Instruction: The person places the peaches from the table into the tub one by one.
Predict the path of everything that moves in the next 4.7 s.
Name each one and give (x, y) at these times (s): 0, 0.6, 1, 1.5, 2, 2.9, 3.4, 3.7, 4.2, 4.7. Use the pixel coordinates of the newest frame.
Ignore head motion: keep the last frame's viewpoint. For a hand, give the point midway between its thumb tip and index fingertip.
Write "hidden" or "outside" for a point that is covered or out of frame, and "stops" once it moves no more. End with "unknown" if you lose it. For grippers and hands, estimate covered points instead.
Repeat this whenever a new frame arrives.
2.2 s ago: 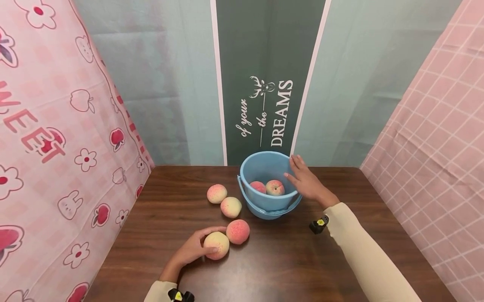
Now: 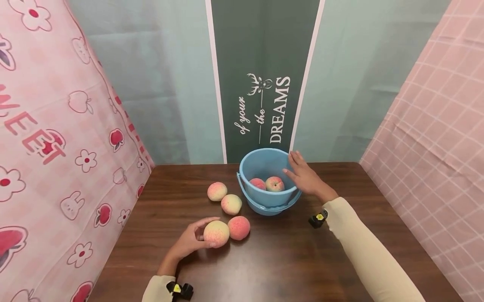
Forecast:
pale yellow peach: (216, 234) (215, 218) (216, 204) (217, 199) (218, 196) (223, 192) (226, 191) (227, 190) (228, 189) (231, 188)
left hand: (220, 233) (219, 216) (219, 203) (222, 198) (223, 194) (228, 191) (230, 189) (231, 188) (232, 188) (235, 186)

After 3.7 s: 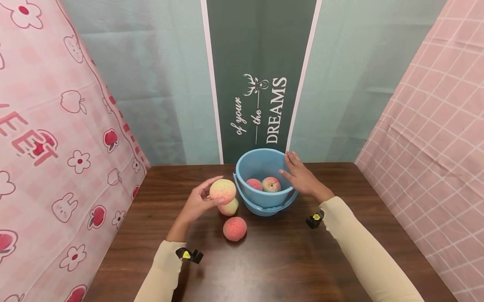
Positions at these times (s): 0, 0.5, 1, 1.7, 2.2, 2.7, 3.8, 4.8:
pale yellow peach: (223, 191) (224, 190) (228, 189) (233, 185) (235, 183) (235, 183) (247, 179) (251, 175)
left hand: (227, 189) (229, 188) (232, 187) (237, 183) (239, 181) (240, 180) (251, 177) (257, 174)

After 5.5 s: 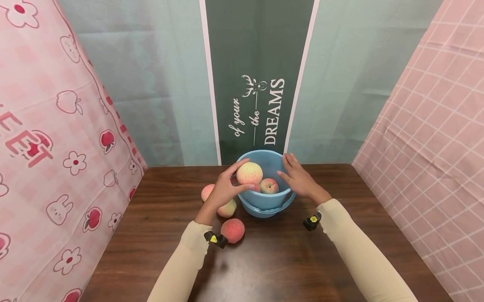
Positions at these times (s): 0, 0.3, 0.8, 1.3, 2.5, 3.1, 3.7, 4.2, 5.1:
left hand: (256, 174) (255, 173) (251, 174) (246, 180) (236, 194) (237, 202) (238, 208) (239, 211) (240, 215)

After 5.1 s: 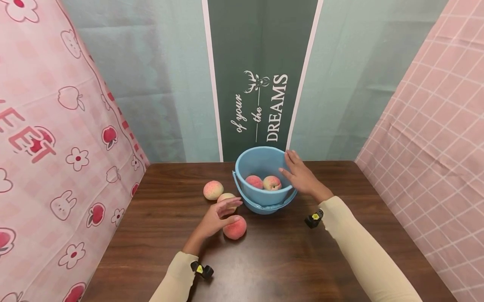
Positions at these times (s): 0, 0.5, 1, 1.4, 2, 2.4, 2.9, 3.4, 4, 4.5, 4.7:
left hand: (243, 211) (242, 213) (243, 216) (243, 217) (245, 223) (245, 225) (244, 227) (243, 227) stops

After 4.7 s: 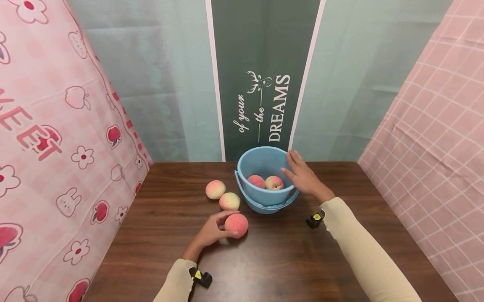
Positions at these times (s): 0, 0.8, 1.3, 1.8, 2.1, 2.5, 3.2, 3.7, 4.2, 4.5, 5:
reddish pink peach: (237, 226) (234, 217) (234, 213) (235, 210) (235, 209) (236, 205) (237, 200) (240, 194) (239, 193) (240, 187) (243, 183)
left hand: (242, 225) (238, 216) (238, 211) (239, 209) (239, 207) (241, 203) (242, 198) (244, 191) (244, 188) (244, 184) (247, 181)

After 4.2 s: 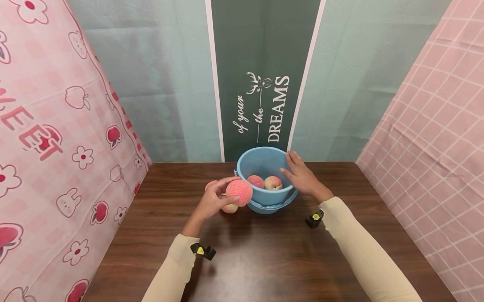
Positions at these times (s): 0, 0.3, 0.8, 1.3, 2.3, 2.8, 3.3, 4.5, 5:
reddish pink peach: (239, 193) (239, 187) (243, 183) (245, 181) (247, 177) (249, 174) (250, 170) hidden hidden
left hand: (244, 188) (244, 184) (247, 181) (249, 179) (252, 174) (255, 171) (256, 166) (253, 164) (247, 169)

